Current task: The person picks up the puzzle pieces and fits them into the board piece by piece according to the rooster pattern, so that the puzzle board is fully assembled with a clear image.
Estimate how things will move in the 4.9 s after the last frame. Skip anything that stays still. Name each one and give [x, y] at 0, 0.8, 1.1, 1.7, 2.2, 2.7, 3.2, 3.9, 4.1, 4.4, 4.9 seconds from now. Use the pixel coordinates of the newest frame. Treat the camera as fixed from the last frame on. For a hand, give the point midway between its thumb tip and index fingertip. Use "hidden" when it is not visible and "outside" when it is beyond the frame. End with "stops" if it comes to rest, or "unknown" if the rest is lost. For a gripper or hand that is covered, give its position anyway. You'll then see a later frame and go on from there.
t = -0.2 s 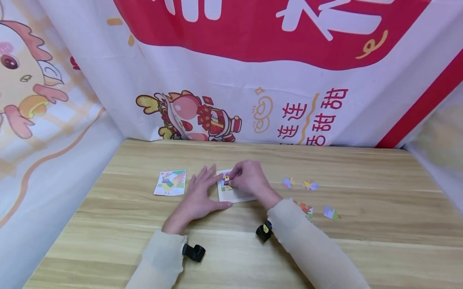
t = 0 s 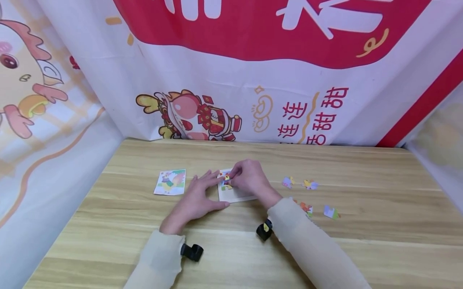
green wing puzzle piece: hidden hidden [293, 207] [293, 204] [293, 204] [291, 203] [286, 202] [262, 190] [254, 187] [245, 186] [238, 182]
right hand: [226, 181] [232, 177] [254, 180] [285, 205] [285, 206] [283, 203] [281, 198] [258, 183] [251, 179] [243, 178] [236, 177]

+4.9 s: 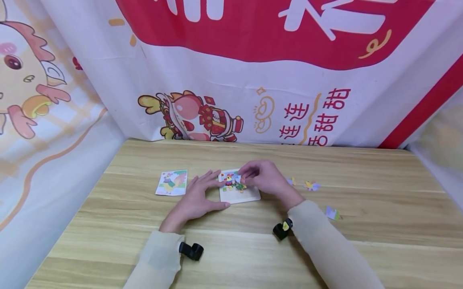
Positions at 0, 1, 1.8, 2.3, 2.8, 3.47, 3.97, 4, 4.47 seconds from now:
right hand: [237, 178] [233, 179] [235, 181] [238, 184] [250, 190] [288, 196] [316, 202] [316, 202] [305, 210]

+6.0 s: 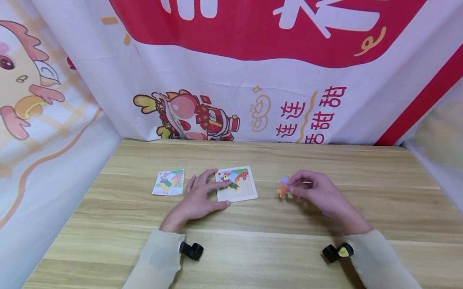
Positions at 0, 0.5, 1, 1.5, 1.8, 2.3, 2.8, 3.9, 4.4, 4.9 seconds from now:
orange tail puzzle piece: [285, 192] [259, 185] [244, 179] stops
right hand: [284, 186] [257, 178] [243, 174] [241, 176] [239, 176] [240, 176] [240, 177] [243, 177] [250, 175] [300, 179]

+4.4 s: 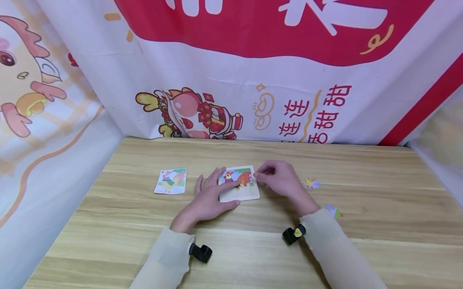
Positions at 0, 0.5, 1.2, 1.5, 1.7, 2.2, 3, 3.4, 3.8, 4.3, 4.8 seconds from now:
lavender corner puzzle piece: [291, 180] [291, 180] [289, 180] [289, 180] [289, 180] [289, 180] [264, 182] [241, 187] [230, 191] stops
left hand: [236, 191] [236, 191] [236, 191] [234, 187] [231, 185] stops
right hand: [253, 174] [303, 178] [290, 176] [287, 178] [286, 179] [286, 179] [262, 177] [237, 182] [227, 185] stops

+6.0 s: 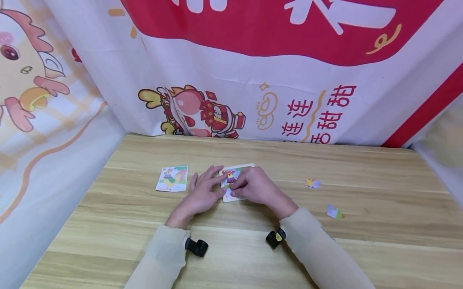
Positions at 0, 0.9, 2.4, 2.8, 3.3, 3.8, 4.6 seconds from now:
yellow and lavender puzzle piece: [313, 183] [313, 183] [313, 184] [312, 186] [308, 184] [285, 185] [244, 188]
right hand: [226, 190] [228, 195] [311, 183] [312, 187] [309, 184] [287, 180] [248, 184]

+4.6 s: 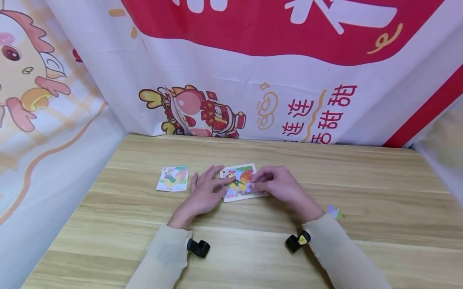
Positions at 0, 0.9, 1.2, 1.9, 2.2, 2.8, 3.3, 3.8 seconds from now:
right hand: [249, 184] [243, 188] [243, 189] [243, 189] [243, 189] [247, 187] [286, 191] [318, 199]

